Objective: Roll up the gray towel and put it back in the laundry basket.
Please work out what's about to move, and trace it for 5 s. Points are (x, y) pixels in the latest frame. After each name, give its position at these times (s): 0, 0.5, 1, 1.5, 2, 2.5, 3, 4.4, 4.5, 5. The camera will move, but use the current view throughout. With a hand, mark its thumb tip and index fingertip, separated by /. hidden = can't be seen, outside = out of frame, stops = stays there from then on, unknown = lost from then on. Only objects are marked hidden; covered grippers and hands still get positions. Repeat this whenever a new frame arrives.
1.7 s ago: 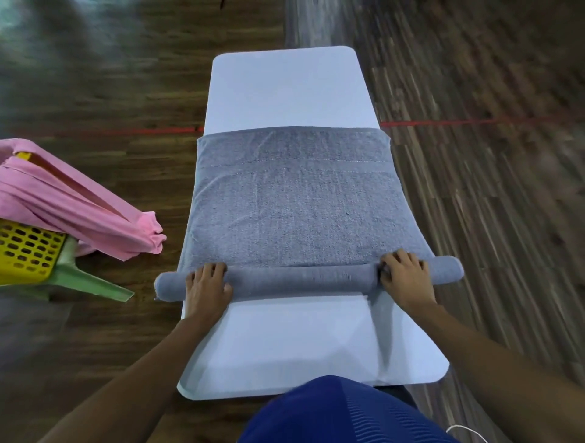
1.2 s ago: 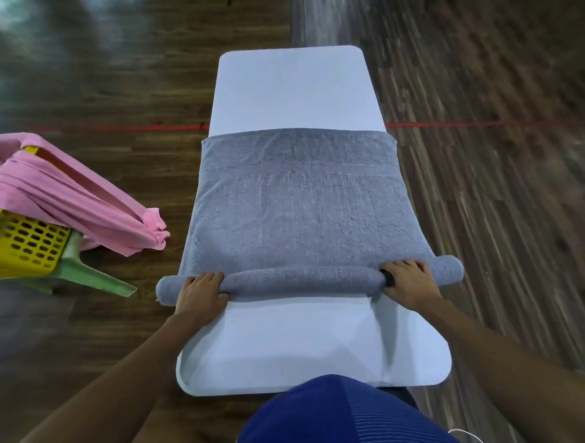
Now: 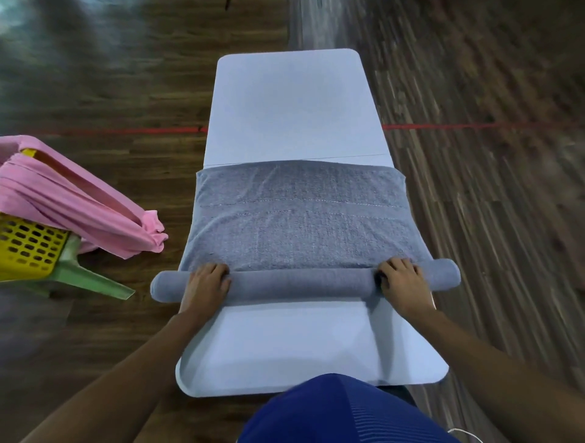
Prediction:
gray towel: (302, 237) (302, 246) (302, 245) (305, 254) (305, 260) (304, 261) (308, 291) (304, 231) (303, 221) (316, 268)
left hand: (229, 279)/(226, 277) (237, 303)/(235, 294) (236, 302)/(235, 275) (228, 270)/(228, 263) (238, 291)/(240, 275) (250, 280)/(243, 262) (239, 309)/(239, 299) (253, 245)/(239, 243) (266, 243)/(249, 245) (317, 283)/(296, 274)
right hand: (385, 279)/(384, 276) (376, 298)/(370, 278) (367, 300)/(374, 272) (378, 266)/(378, 253) (372, 293)/(367, 272) (361, 291)/(367, 265) (376, 304)/(373, 290) (356, 240)/(368, 234) (350, 239)/(363, 237) (315, 253)/(349, 246)

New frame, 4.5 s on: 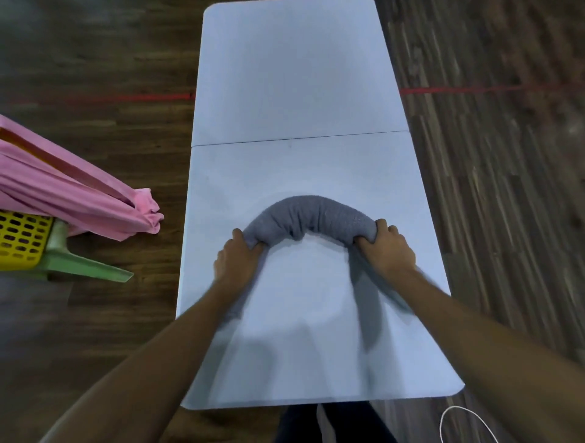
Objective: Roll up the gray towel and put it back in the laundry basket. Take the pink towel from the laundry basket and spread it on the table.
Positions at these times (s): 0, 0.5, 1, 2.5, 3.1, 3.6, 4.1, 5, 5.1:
gray towel: (306, 216) (322, 271) (312, 273) outside outside outside outside outside outside
pink towel: (59, 194) (59, 194) (59, 194) (59, 194) (59, 194) (59, 194) (59, 194) (59, 194) (20, 165)
left hand: (264, 241)/(246, 243) (323, 289)/(299, 276) (242, 312)/(223, 289) outside outside outside outside outside outside
right hand: (361, 237)/(375, 233) (321, 255)/(360, 245) (294, 284)/(340, 239) outside outside outside outside outside outside

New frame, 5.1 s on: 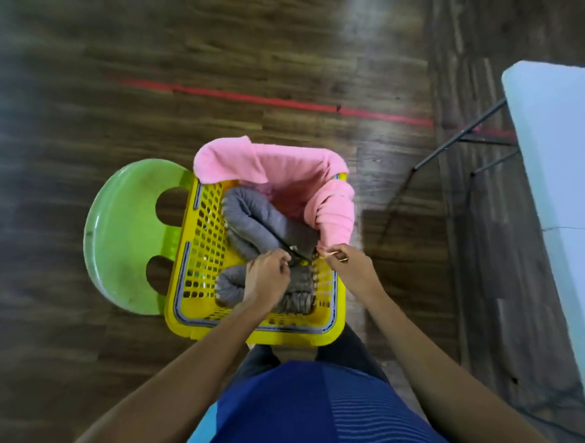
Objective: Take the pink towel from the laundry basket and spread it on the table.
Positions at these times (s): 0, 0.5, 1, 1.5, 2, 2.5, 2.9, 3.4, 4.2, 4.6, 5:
pink towel: (334, 212) (328, 220) (330, 212) (335, 217) (333, 208) (348, 217) (347, 208) (366, 213) (373, 204) (378, 205) (384, 193)
left hand: (283, 263)/(289, 258) (334, 261)/(331, 254) (343, 244)/(342, 242) (351, 243)/(347, 242) (370, 210)/(369, 212) (348, 219)/(348, 224) (393, 186)/(391, 192) (357, 190)/(360, 196) (358, 182)/(358, 190) (423, 128)/(424, 132) (428, 117)/(433, 109)
right hand: (329, 258)/(325, 251) (352, 268)/(348, 261) (344, 251)/(345, 249) (376, 223)/(374, 226) (371, 214)/(369, 212) (398, 191)/(393, 196) (392, 193)/(388, 193) (395, 175)/(394, 179) (421, 152)/(427, 148) (410, 151)/(406, 137) (460, 119)/(458, 118)

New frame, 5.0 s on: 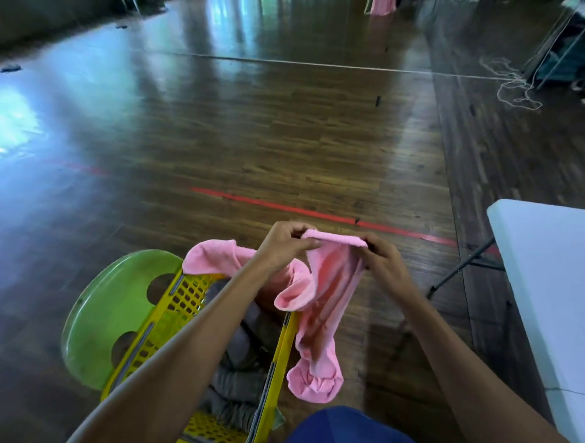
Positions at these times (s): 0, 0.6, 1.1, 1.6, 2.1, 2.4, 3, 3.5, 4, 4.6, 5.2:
pink towel: (322, 306) (331, 319) (354, 319) (371, 299) (355, 313) (373, 297) (391, 289) (495, 160) (561, 102) outside outside
left hand: (321, 245)/(320, 240) (356, 241)/(359, 239) (370, 240)/(364, 254) (370, 250)/(360, 264) (387, 228)/(391, 240) (360, 244)/(354, 257) (409, 224)/(394, 233) (561, 25)/(546, 45) outside (546, 125)/(538, 136) (561, 273)/(544, 272)
right hand: (358, 249)/(349, 248) (360, 236)/(355, 234) (402, 212)/(390, 225) (464, 193)/(456, 203) (390, 234)/(409, 247) (461, 198)/(465, 220) (459, 205)/(459, 216) outside outside outside outside

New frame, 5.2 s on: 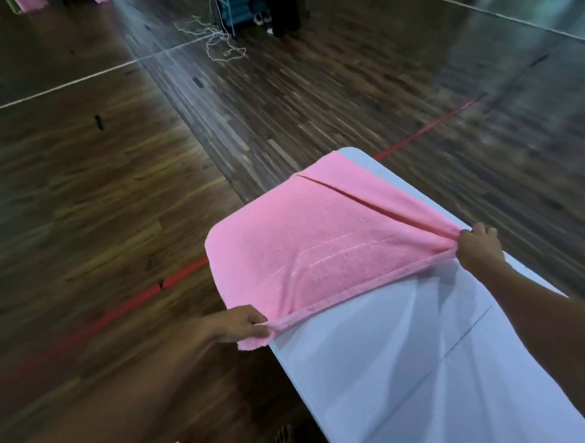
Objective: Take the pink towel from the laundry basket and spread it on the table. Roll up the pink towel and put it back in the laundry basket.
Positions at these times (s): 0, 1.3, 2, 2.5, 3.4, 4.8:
pink towel: (324, 242) (354, 254) outside outside outside outside
left hand: (270, 331)/(258, 341) (329, 326)/(295, 303) outside outside outside outside
right hand: (469, 249)/(471, 242) (419, 257)/(426, 236) outside outside outside outside

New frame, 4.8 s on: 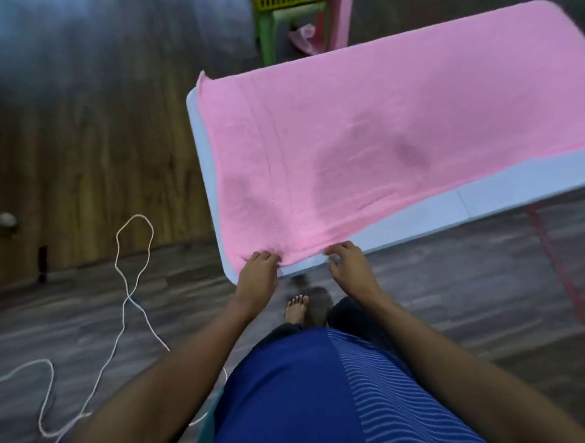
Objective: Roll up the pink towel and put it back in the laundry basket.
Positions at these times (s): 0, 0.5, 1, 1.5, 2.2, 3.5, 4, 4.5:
pink towel: (384, 128) (391, 121) (377, 130) (389, 131) (432, 126) (452, 135) (471, 128) (474, 134)
left hand: (271, 272)/(277, 265) (285, 268)/(280, 249) (276, 261)/(276, 254) (279, 265)/(278, 265) (336, 269)/(337, 266) (464, 246)/(466, 227) (456, 250)/(457, 242) (560, 214)/(553, 194)
right hand: (335, 264)/(326, 256) (342, 246)/(328, 233) (290, 258)/(287, 248) (347, 242)/(344, 239) (395, 244)/(389, 240) (474, 227)/(468, 225) (567, 203)/(554, 188) (576, 202)/(565, 197)

